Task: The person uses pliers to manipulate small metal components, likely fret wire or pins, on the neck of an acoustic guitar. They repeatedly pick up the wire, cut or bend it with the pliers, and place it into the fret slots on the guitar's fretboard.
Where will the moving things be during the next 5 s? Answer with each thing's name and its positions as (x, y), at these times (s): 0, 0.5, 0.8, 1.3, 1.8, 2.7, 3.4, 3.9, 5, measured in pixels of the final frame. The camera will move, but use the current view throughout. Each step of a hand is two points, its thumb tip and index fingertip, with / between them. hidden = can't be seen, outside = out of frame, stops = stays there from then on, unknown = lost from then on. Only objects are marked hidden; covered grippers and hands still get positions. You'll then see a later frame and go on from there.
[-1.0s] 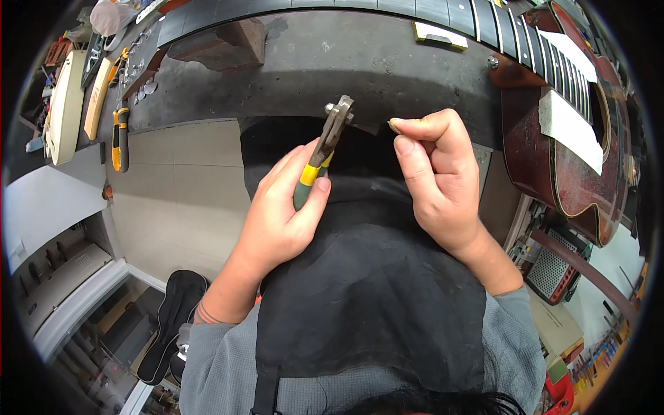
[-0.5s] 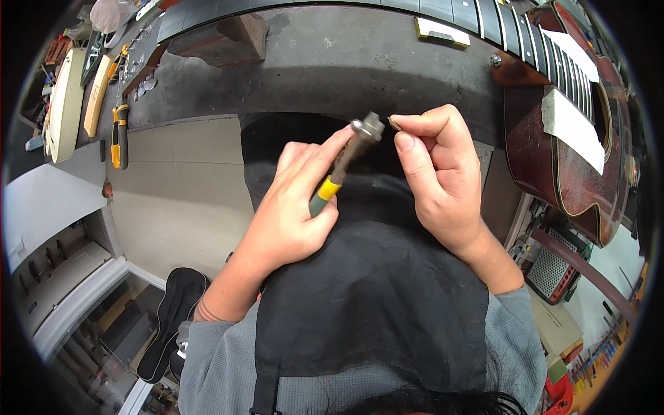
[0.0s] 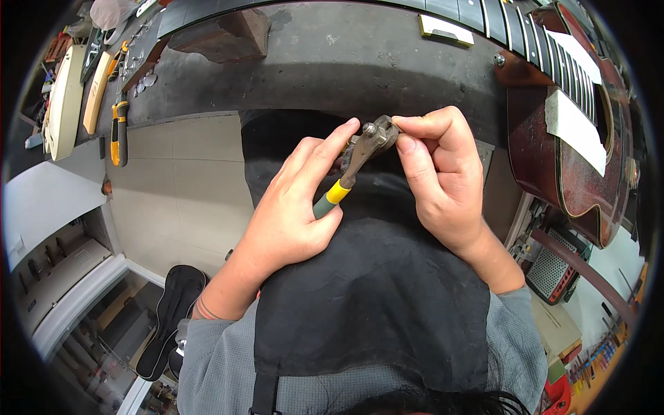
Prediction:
green-handled wire cutters with yellow bands: (347, 178) (346, 181) (330, 172) (311, 141) (326, 57) (331, 52) (323, 56) stops
black and orange end nippers: (119, 118) (119, 118) (119, 118) (119, 118) (119, 118) (119, 118) (119, 118) (121, 160) (274, 189)
short metal fret wire: (398, 128) (394, 127) (403, 122) (401, 120) (407, 110) (417, 95) (429, 103) (393, 126) (360, 177)
left hand: (328, 205)/(354, 120) (344, 198)/(358, 128) (344, 182)/(339, 139) (335, 168)/(307, 111) (326, 90)/(329, 33) (326, 78)/(328, 29) (126, 120)/(108, 111) (136, 164)/(137, 159) (243, 207)/(262, 152)
right hand: (400, 141)/(394, 125) (394, 143)/(392, 128) (402, 138)/(403, 121) (406, 129)/(391, 119) (409, 104)/(410, 97) (430, 101)/(430, 92) (433, 109)/(437, 103) (386, 130)/(393, 122) (355, 181)/(361, 173)

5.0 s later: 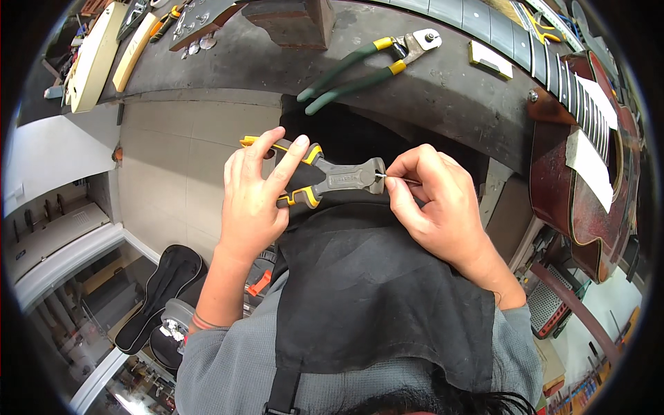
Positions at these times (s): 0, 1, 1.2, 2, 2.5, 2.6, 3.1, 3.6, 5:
green-handled wire cutters with yellow bands: (380, 62) (380, 62) (380, 62) (380, 62) (380, 62) (378, 70) (297, 148) (329, 148) (361, 185)
black and orange end nippers: (309, 178) (312, 187) (317, 174) (155, 76) (159, 71) stops
short metal fret wire: (397, 179) (372, 170) (372, 159) (384, 166) (404, 165) (409, 169) (418, 143) (414, 137) (413, 143)
left hand: (269, 192)/(304, 140) (307, 199)/(307, 177) (311, 182)/(309, 168) (164, 82)/(146, 74) (363, 100)/(360, 49) (353, 112)/(351, 59) (323, 164)/(343, 162) (330, 204)/(348, 133) (369, 197)/(368, 160)
right hand: (390, 183)/(399, 176) (377, 171)/(379, 171) (380, 160)/(383, 160) (388, 169)/(387, 161) (404, 165)/(402, 165) (410, 170)/(408, 169) (420, 146)/(412, 139) (413, 142)/(408, 138) (416, 152)/(413, 139)

